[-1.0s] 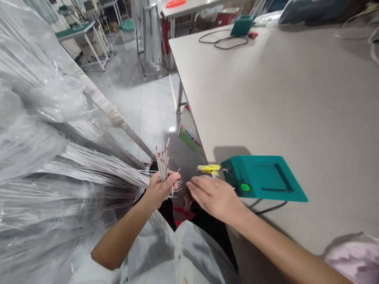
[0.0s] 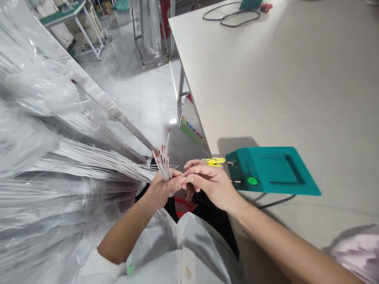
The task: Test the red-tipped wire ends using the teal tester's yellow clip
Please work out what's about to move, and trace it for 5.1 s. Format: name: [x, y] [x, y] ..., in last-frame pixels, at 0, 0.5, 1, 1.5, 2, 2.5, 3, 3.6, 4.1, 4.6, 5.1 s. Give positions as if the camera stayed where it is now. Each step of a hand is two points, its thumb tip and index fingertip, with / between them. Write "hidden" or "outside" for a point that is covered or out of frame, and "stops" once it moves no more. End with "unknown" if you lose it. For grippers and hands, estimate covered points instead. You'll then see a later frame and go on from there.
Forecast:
bundle of white red-tipped wires: [165, 170] [167, 168] [167, 169] [168, 171] [167, 170] [176, 176] [177, 177] [178, 175] [178, 168] [186, 162] [192, 168]
left hand: [184, 177]/[183, 185] [185, 175]/[187, 180] [186, 175]/[186, 181] [186, 176]/[187, 181] [185, 175]/[186, 178] [184, 177]/[188, 184] [184, 178]/[188, 179] [192, 178]/[192, 182] [192, 170]/[188, 159] [201, 166]/[197, 155] [201, 173]/[202, 163]
right hand: [187, 176]/[185, 178] [190, 171]/[188, 177] [193, 177]/[188, 175] [199, 171]/[193, 170] [196, 173]/[191, 170] [193, 174]/[192, 179] [196, 175]/[197, 182] [196, 173]/[190, 174] [219, 170]/[216, 160] [224, 161]/[221, 161] [204, 168]/[203, 171]

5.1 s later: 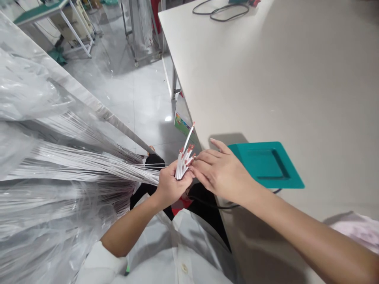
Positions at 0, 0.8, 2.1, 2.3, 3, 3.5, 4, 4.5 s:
bundle of white red-tipped wires: [182, 167] [176, 164] [181, 158] [179, 159] [173, 161] [176, 159] [179, 158] [180, 159]
left hand: [190, 172]/[192, 162] [187, 169]/[185, 160] [194, 164]/[190, 155] [192, 165]/[189, 155] [186, 166]/[184, 155] [190, 166]/[187, 155] stops
right hand: [192, 167]/[193, 169] [206, 162]/[203, 154] [208, 163]/[205, 151] [206, 164]/[204, 148] [210, 166]/[206, 154] [211, 161]/[209, 157] [209, 163]/[204, 152] [210, 163]/[206, 157]

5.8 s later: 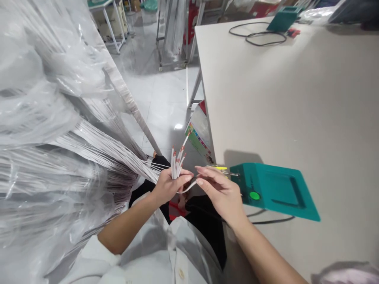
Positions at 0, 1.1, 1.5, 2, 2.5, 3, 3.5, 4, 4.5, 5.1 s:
bundle of white red-tipped wires: [176, 168] [182, 174] [179, 177] [168, 167] [178, 177] [172, 173] [178, 180] [172, 173] [181, 179] [191, 164]
left hand: [191, 175]/[191, 177] [192, 183]/[195, 186] [187, 188]/[186, 196] [184, 177]/[184, 182] [192, 188]/[189, 195] [190, 186]/[187, 191] [193, 185]/[191, 194] [186, 177]/[187, 185] [191, 185]/[192, 192] [203, 173]/[203, 161]
right hand: [198, 180]/[197, 172] [197, 183]/[194, 181] [194, 188]/[189, 189] [197, 187]/[188, 186] [196, 187]/[191, 188] [195, 184]/[191, 189] [198, 182]/[192, 182] [200, 182]/[195, 186] [200, 182]/[195, 182] [230, 172]/[227, 170]

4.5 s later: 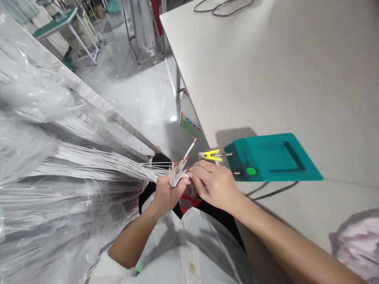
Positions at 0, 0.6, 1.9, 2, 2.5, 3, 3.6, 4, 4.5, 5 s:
bundle of white red-tipped wires: [176, 176] [182, 158] [183, 158] [180, 160] [174, 167] [171, 164] [174, 169] [164, 164] [170, 165] [181, 170]
left hand: [187, 179]/[189, 186] [195, 164]/[194, 151] [199, 165]/[194, 153] [196, 165]/[192, 152] [196, 172]/[193, 173] [189, 167]/[191, 164] [188, 168]/[195, 168] [179, 163]/[183, 161] [183, 166]/[186, 168] [190, 171]/[191, 177]
right hand: [194, 174]/[189, 175] [221, 156]/[218, 154] [211, 162]/[211, 146] [210, 163]/[209, 148] [199, 170]/[194, 169] [209, 161]/[202, 154] [200, 164]/[201, 174] [192, 172]/[188, 176] [193, 175]/[184, 175] [194, 168]/[192, 171]

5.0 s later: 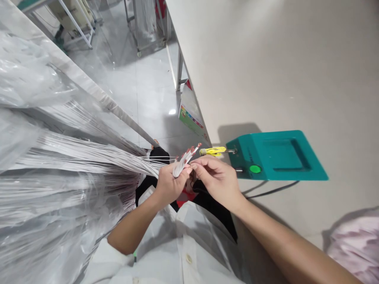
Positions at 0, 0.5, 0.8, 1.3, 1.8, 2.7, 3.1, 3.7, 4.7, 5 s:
bundle of white red-tipped wires: [181, 166] [168, 164] [177, 169] [167, 165] [166, 166] [175, 171] [176, 173] [167, 169] [170, 170] [157, 165]
left hand: [190, 167]/[191, 173] [184, 164]/[183, 174] [191, 172]/[188, 183] [189, 172]/[189, 179] [188, 172]/[189, 179] [189, 172]/[190, 179] [192, 172]/[194, 177] [185, 170]/[184, 174] [189, 173]/[183, 169] [178, 169]/[175, 166]
right hand: [194, 164]/[192, 167] [196, 164]/[194, 167] [195, 172]/[191, 172] [192, 172]/[190, 174] [192, 170]/[190, 175] [194, 167]/[194, 172] [195, 172]/[192, 170] [199, 166]/[193, 164] [194, 171]/[191, 178] [188, 172]/[187, 179]

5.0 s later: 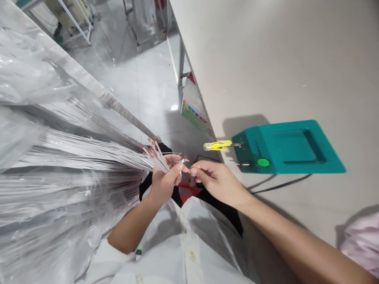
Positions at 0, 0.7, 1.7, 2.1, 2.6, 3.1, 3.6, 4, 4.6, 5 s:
bundle of white red-tipped wires: [160, 161] [173, 160] [189, 148] [191, 149] [176, 150] [174, 164] [173, 158] [184, 162] [174, 159] [178, 162]
left hand: [182, 164]/[178, 161] [191, 164]/[193, 152] [208, 152]/[203, 140] [206, 152]/[202, 140] [194, 153]/[191, 139] [196, 173]/[197, 152] [191, 163]/[191, 154] [201, 169]/[203, 171] [190, 161]/[194, 163] [190, 167]/[194, 168]
right hand: [192, 167]/[191, 175] [214, 162]/[209, 158] [237, 143]/[229, 148] [223, 148]/[217, 131] [215, 156]/[211, 142] [197, 169]/[192, 167] [207, 157]/[201, 152] [196, 163]/[197, 172] [192, 169]/[187, 171] [197, 166]/[194, 165]

